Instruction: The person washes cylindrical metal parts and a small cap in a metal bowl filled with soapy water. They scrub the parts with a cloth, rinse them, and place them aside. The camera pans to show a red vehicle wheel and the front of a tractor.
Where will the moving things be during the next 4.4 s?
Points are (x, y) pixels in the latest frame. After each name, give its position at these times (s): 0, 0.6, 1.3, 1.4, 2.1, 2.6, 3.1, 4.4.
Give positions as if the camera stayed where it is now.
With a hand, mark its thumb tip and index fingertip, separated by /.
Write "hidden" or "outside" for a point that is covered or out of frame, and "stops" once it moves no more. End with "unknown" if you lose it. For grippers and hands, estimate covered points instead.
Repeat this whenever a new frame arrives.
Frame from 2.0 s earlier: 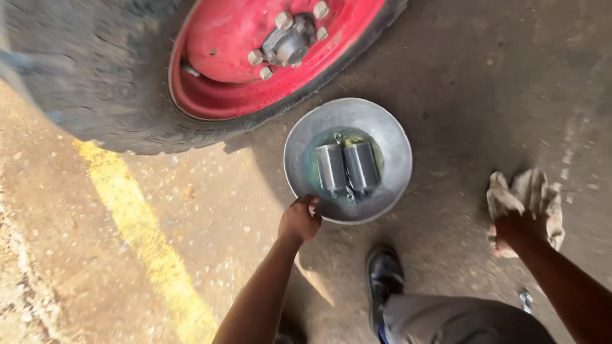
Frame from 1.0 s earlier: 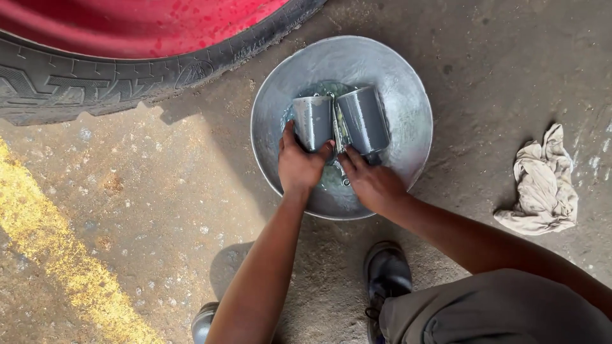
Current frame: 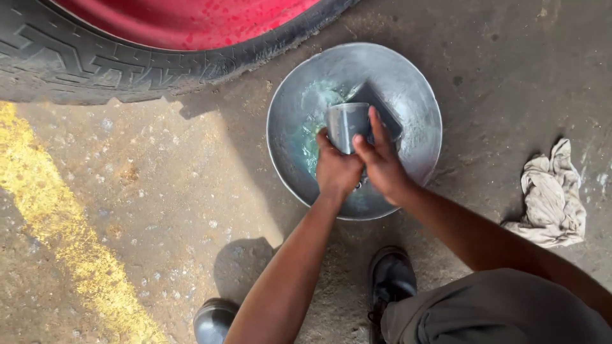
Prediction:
smaller grey metal cylinder cup: (348, 127) (339, 155) (341, 171) (342, 169) (349, 167) (345, 161) (324, 162) (362, 154)
larger grey metal cylinder cup: (379, 110) (379, 110) (379, 110) (379, 110) (379, 110) (379, 110) (363, 122) (382, 158)
small blue scrubbing cloth: (379, 162) (383, 173) (371, 176) (376, 175) (362, 148) (390, 163) (377, 175) (377, 175)
left hand: (368, 149)/(330, 136) (354, 175)/(327, 136) (346, 184)/(327, 145) (349, 181)/(329, 143) (355, 179)/(337, 142) (359, 180)/(332, 141) (349, 183)/(311, 147) (372, 174)/(350, 130)
right hand: (359, 136)/(370, 111) (370, 173)/(376, 159) (367, 180)/(358, 167) (369, 172)/(363, 159) (338, 153)/(339, 146) (371, 162)/(384, 158) (360, 152)/(379, 105) (440, 165)/(390, 125)

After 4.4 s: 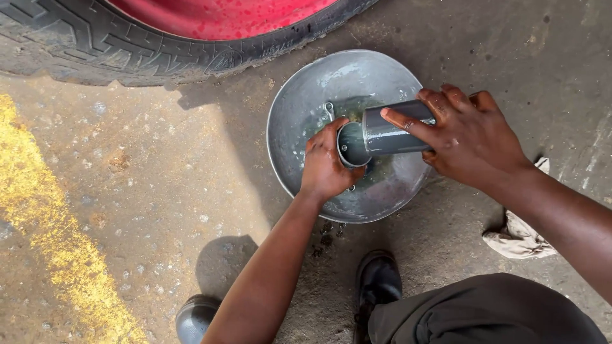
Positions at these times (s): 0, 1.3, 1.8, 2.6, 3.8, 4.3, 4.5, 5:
smaller grey metal cylinder cup: (353, 145) (372, 140) (358, 135) (357, 139) (358, 141) (343, 140) (341, 134) (322, 113)
larger grey metal cylinder cup: (398, 128) (398, 135) (364, 123) (362, 125) (365, 130) (370, 132) (386, 140) (397, 155)
left hand: (362, 165)/(345, 119) (389, 166)/(378, 113) (383, 150)/(355, 110) (383, 153)/(356, 112) (383, 157)/(355, 113) (336, 131)/(365, 124) (349, 118)/(374, 113) (356, 116)/(344, 118)
right hand: (428, 158)/(386, 116) (420, 164)/(425, 89) (398, 151)/(388, 98) (393, 155)/(382, 103) (396, 154)/(385, 102) (401, 151)/(392, 100) (408, 168)/(407, 111) (390, 183)/(406, 136)

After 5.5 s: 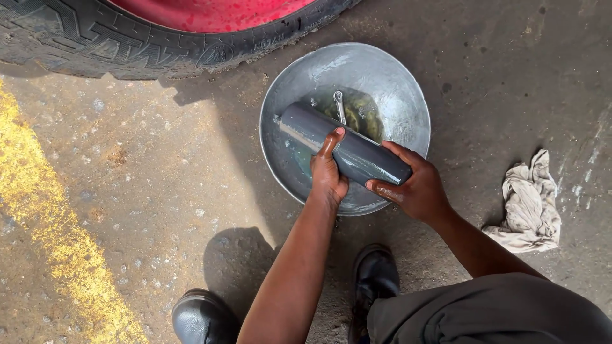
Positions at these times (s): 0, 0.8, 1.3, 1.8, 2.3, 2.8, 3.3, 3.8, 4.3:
smaller grey metal cylinder cup: (308, 127) (308, 117) (357, 114) (403, 97) (483, 44) (361, 82) (300, 109) (309, 111) (309, 106)
larger grey metal cylinder cup: (373, 162) (370, 162) (374, 185) (386, 174) (396, 140) (360, 155) (378, 127) (378, 126) (365, 133)
left hand: (339, 130)/(343, 132) (345, 129)/(332, 127) (396, 164)/(349, 130) (435, 150)/(378, 84) (452, 137)/(408, 46) (409, 136)/(352, 79) (291, 101)/(328, 100) (286, 93)/(332, 96) (292, 92)/(329, 96)
right hand: (368, 187)/(384, 145) (366, 186)/(382, 143) (358, 218)/(376, 167) (364, 196)/(393, 146) (366, 172)/(397, 124) (344, 173)/(370, 118) (359, 161)/(390, 109) (367, 160)/(397, 105) (368, 176)/(377, 105)

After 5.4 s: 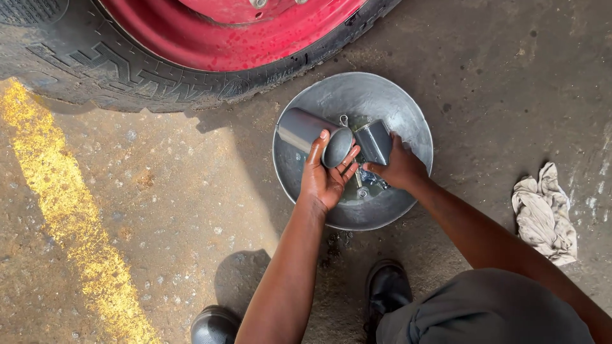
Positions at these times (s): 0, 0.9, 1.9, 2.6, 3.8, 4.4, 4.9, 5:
smaller grey metal cylinder cup: (316, 137) (321, 140) (376, 150) (329, 171) (327, 177) stops
larger grey metal cylinder cup: (375, 142) (364, 149) hidden (374, 152) (355, 168) (364, 172) (379, 175) (362, 165)
small blue scrubbing cloth: (370, 178) (370, 178) (370, 178) (370, 178) hidden (363, 176) (381, 151) (379, 155)
left hand: (322, 134)/(343, 135) (349, 161)/(322, 151) (388, 188)/(345, 147) (340, 163)/(298, 161) (330, 141)/(342, 146) (345, 143)/(343, 138) (358, 141)/(357, 138) (342, 135)/(345, 134)
right hand: (365, 168)/(394, 132) (382, 134)/(367, 141) (359, 133)/(367, 116) (364, 173)/(398, 134) (369, 189)/(372, 167) (363, 158)/(353, 150) (384, 140)/(379, 128) (386, 143)/(376, 135)

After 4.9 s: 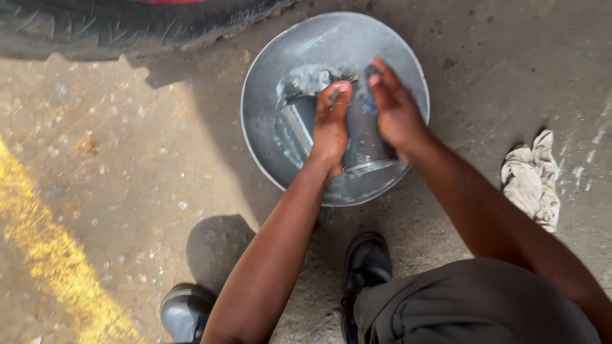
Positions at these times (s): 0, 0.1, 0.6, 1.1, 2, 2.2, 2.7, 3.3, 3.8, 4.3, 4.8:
larger grey metal cylinder cup: (365, 129) (346, 117) (346, 106) (367, 121) (376, 112) (362, 121) (362, 115) (358, 112) (366, 108) (367, 111) (357, 114)
left hand: (342, 87)/(341, 82) (322, 79)/(327, 77) (305, 76)/(330, 79) (379, 103)/(335, 84) (361, 87)/(353, 79) (367, 88)/(325, 89) (363, 95)/(322, 94) (343, 87)/(351, 74) (358, 81)/(345, 70) (354, 83)/(331, 77) (340, 83)/(347, 77)
right hand: (373, 85)/(368, 70) (376, 90)/(364, 80) (388, 139)/(374, 121) (350, 128)/(347, 111) (357, 118)/(347, 105) (349, 127)/(336, 114) (349, 141)/(341, 114) (342, 127)/(333, 117) (350, 118)/(337, 109) (355, 114)/(341, 103) (341, 139)/(335, 125)

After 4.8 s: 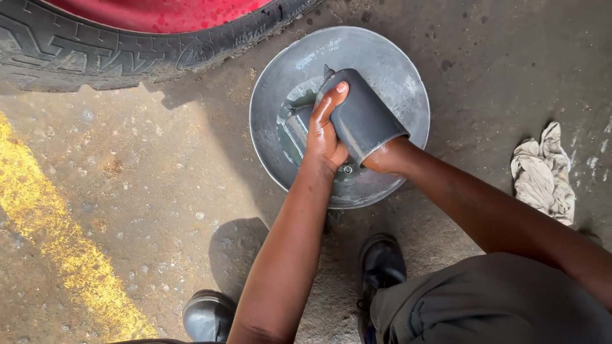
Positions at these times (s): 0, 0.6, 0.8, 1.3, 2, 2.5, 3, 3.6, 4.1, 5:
larger grey metal cylinder cup: (362, 116) (357, 119) (355, 121) (351, 111) (352, 120) (350, 128) (359, 118) (354, 127) (356, 108) (357, 123)
left hand: (342, 87)/(350, 81) (332, 89)/(351, 84) (346, 83)/(339, 86) (358, 90)/(343, 98) (372, 112)/(332, 121) (354, 92)/(334, 91) (373, 100)/(331, 89) (372, 104)/(322, 92) (371, 96)/(334, 100) (364, 93)/(319, 102)
right hand: (349, 141)/(342, 128) (355, 127)/(339, 124) (344, 132)/(336, 127) (343, 115)/(336, 111) (350, 121)/(353, 111) (337, 137)/(334, 126) (344, 122)/(337, 113) (339, 134)/(339, 119) (342, 134)/(340, 112) (348, 124)/(339, 115)

